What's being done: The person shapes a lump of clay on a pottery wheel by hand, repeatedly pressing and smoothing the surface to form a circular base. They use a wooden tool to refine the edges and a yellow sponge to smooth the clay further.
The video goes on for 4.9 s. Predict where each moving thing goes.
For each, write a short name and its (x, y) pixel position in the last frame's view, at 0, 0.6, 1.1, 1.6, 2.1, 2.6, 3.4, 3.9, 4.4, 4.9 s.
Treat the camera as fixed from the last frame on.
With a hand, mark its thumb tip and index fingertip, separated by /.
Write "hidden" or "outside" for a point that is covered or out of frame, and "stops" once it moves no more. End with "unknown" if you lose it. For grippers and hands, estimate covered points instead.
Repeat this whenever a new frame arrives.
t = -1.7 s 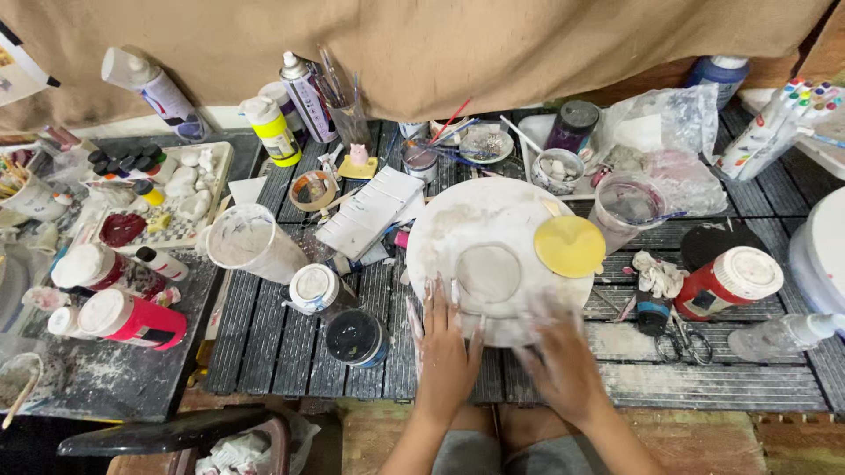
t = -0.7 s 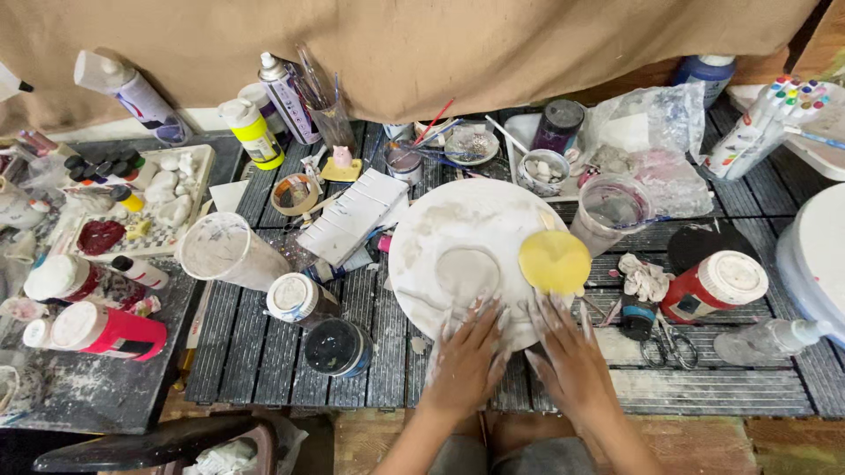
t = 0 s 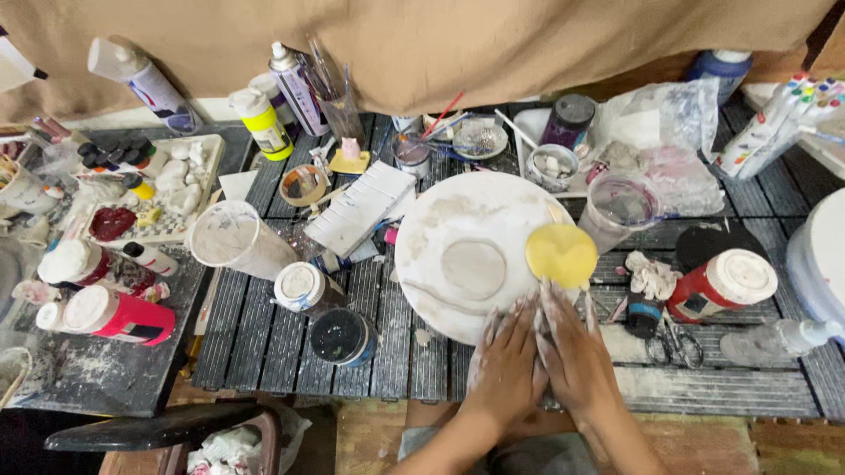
gray clay coil: (481, 314) (481, 325) (515, 318) (513, 323) (512, 308) (503, 309) (485, 314) (493, 314) stops
left hand: (540, 364)/(533, 318) (542, 381)/(532, 331) (513, 361)/(501, 304) (515, 353)/(501, 310) (523, 360)/(517, 313) (528, 358)/(518, 323) (418, 310)/(396, 276) (422, 306)/(411, 278) (448, 329)/(422, 289) (411, 302)/(382, 270)
right hand: (545, 355)/(547, 306) (539, 366)/(543, 315) (562, 356)/(572, 311) (525, 367)/(528, 324) (550, 328)/(550, 297) (538, 313)/(526, 281) (555, 292)/(550, 269) (581, 314)/(585, 290) (545, 343)/(551, 301) (581, 321)/(593, 292)

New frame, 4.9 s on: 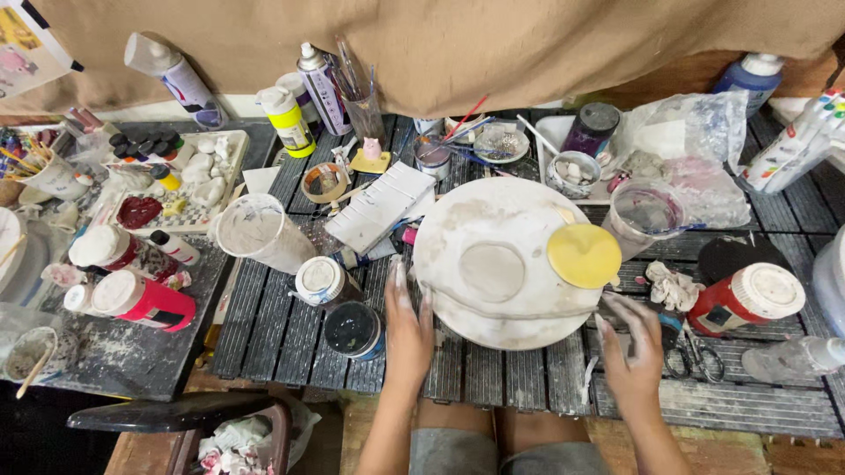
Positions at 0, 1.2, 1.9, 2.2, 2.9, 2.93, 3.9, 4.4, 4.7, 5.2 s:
gray clay coil: (507, 317) (509, 300) (507, 295) (507, 296) (494, 295) (494, 295) (503, 286) (518, 276) (474, 244) (472, 243)
left hand: (427, 300)/(400, 267) (435, 283)/(422, 270) (430, 280)/(424, 266) (432, 280)/(424, 267) (455, 252)/(441, 222) (456, 252)/(441, 222) (500, 297)/(499, 262) (505, 309)/(516, 299) (507, 309)/(515, 294) (532, 312)/(526, 267)
right hand: (598, 329)/(611, 300) (606, 290)/(609, 274) (603, 288)/(607, 265) (600, 286)/(603, 263) (540, 240)/(550, 219) (540, 239)/(549, 219) (521, 234)/(519, 216) (527, 236)/(525, 218) (505, 240)/(502, 228) (513, 239)/(506, 224)

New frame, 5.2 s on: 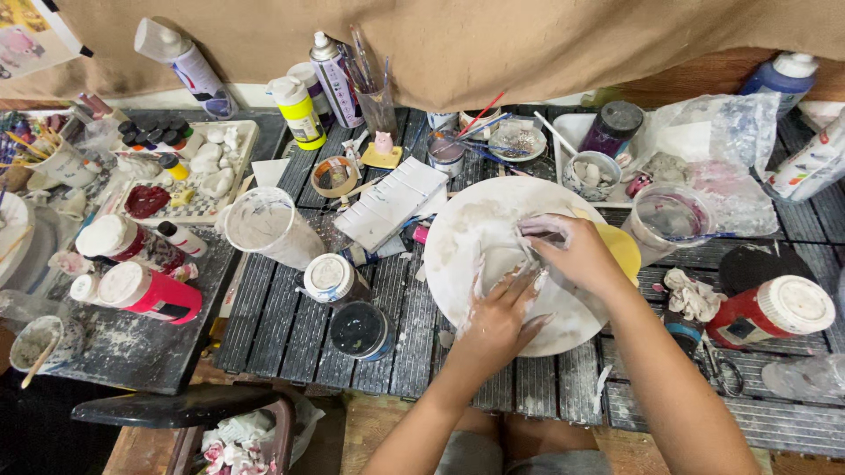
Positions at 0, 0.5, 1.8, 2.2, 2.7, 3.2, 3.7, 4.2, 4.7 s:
gray clay coil: (487, 247) (494, 242) (506, 296) stops
left hand: (548, 321)/(543, 274) (535, 314)/(538, 268) (481, 253)/(484, 232) (482, 255)/(478, 230) (488, 261)/(486, 240) (483, 262)/(484, 239) (473, 248)/(470, 228) (494, 277)/(484, 244) (509, 313)/(482, 238)
right hand: (530, 243)/(523, 228) (524, 245)/(516, 229) (517, 249)/(512, 237) (519, 249)/(515, 238) (519, 253)/(514, 233) (518, 268)/(508, 237) (522, 264)/(509, 227) (554, 285)/(544, 249) (548, 279)/(539, 239)

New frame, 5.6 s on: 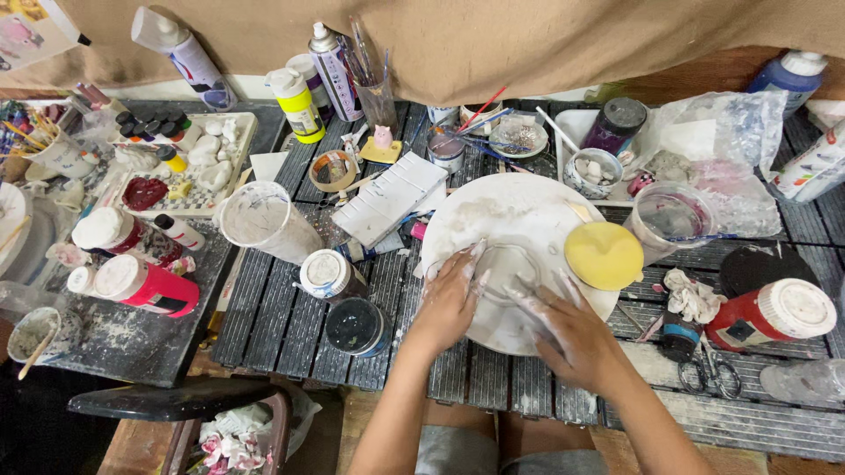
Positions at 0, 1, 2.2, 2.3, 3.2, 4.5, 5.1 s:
round yellow sponge: (603, 255) (593, 188) (547, 207) stops
left hand: (480, 284)/(476, 248) (481, 256)/(483, 226) (474, 269)/(460, 226) (474, 269)/(462, 235) (483, 255)/(477, 236) (482, 266)/(462, 233) (488, 272)/(468, 217)
right hand: (536, 329)/(523, 291) (621, 208)/(626, 196) (516, 278)/(514, 239) (517, 276)/(516, 238) (518, 273)/(520, 235) (513, 278)/(509, 237) (554, 264)/(553, 232)

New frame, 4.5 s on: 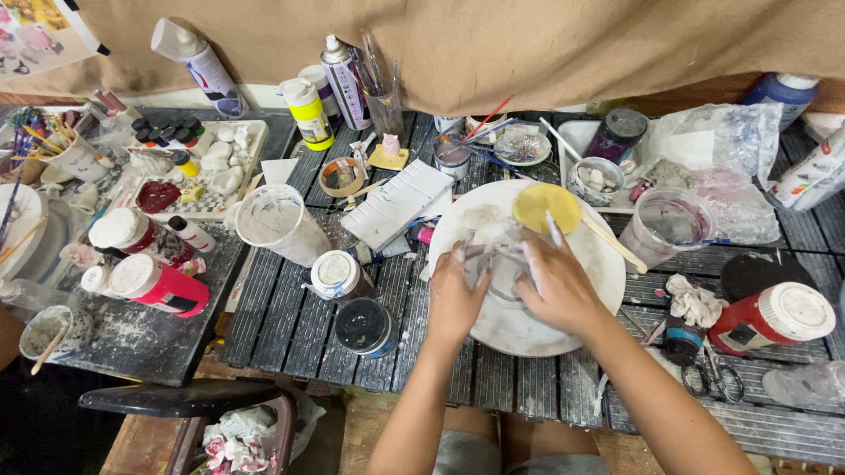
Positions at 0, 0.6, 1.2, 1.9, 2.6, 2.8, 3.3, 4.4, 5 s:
gray clay coil: (507, 302) (513, 303) (512, 301) (520, 304) (522, 304) (520, 305) (500, 282) (502, 281) (496, 287)
flat round clay base: (506, 276) (512, 277) (512, 274) (522, 277) (524, 279) (522, 278) (500, 256) (503, 254) (496, 258)
round yellow sponge: (547, 210) (547, 210) (547, 210) (547, 210) (547, 210) (547, 210) (547, 210) (579, 251) (580, 241)
left hand: (489, 269)/(470, 236) (495, 275)/(476, 220) (492, 273)/(484, 230) (508, 277)/(511, 236) (518, 268)/(524, 234) (531, 324)/(512, 242) (508, 306)/(473, 231) (523, 286)/(490, 221) (502, 304)/(476, 225)
right hand: (519, 281)/(516, 241) (559, 268)/(559, 237) (623, 279)/(625, 256) (558, 303)/(553, 257) (639, 291)/(640, 274) (654, 307)/(660, 293) (626, 315)/(638, 294) (556, 288)/(572, 232) (580, 289)/(592, 249)

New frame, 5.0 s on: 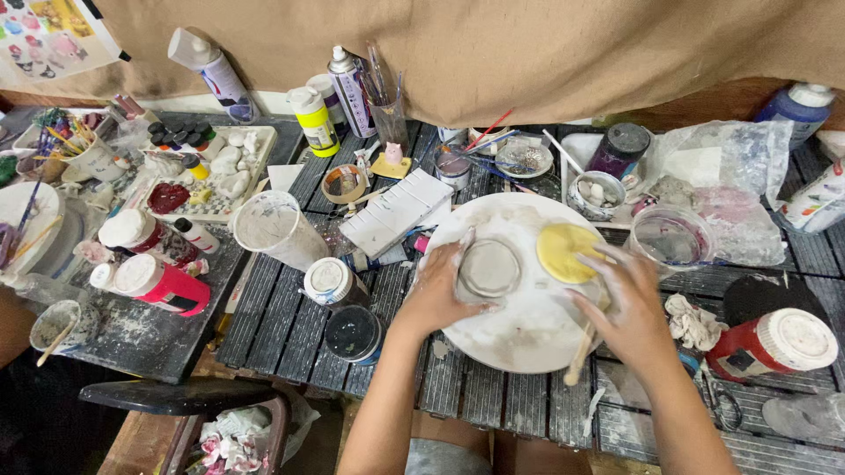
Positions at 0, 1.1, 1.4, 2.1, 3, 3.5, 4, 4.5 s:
round yellow sponge: (570, 252) (548, 228) stops
wooden sculpting tool: (584, 346) (607, 333) (586, 302) (600, 288) (607, 276) (584, 281) (502, 310) (506, 317)
left hand: (495, 313)/(471, 233) (498, 307)/(477, 236) (504, 307)/(477, 242) (491, 291)/(476, 237) (493, 309)/(497, 266) (489, 318)/(477, 249) (504, 347)/(465, 250) (508, 351)/(469, 261)
right hand: (573, 300)/(586, 260) (606, 334)/(596, 325) (584, 306)/(585, 292) (611, 299)/(615, 288) (618, 285)/(624, 276) (606, 297)/(609, 282) (531, 334)/(534, 323) (546, 339)/(547, 330)

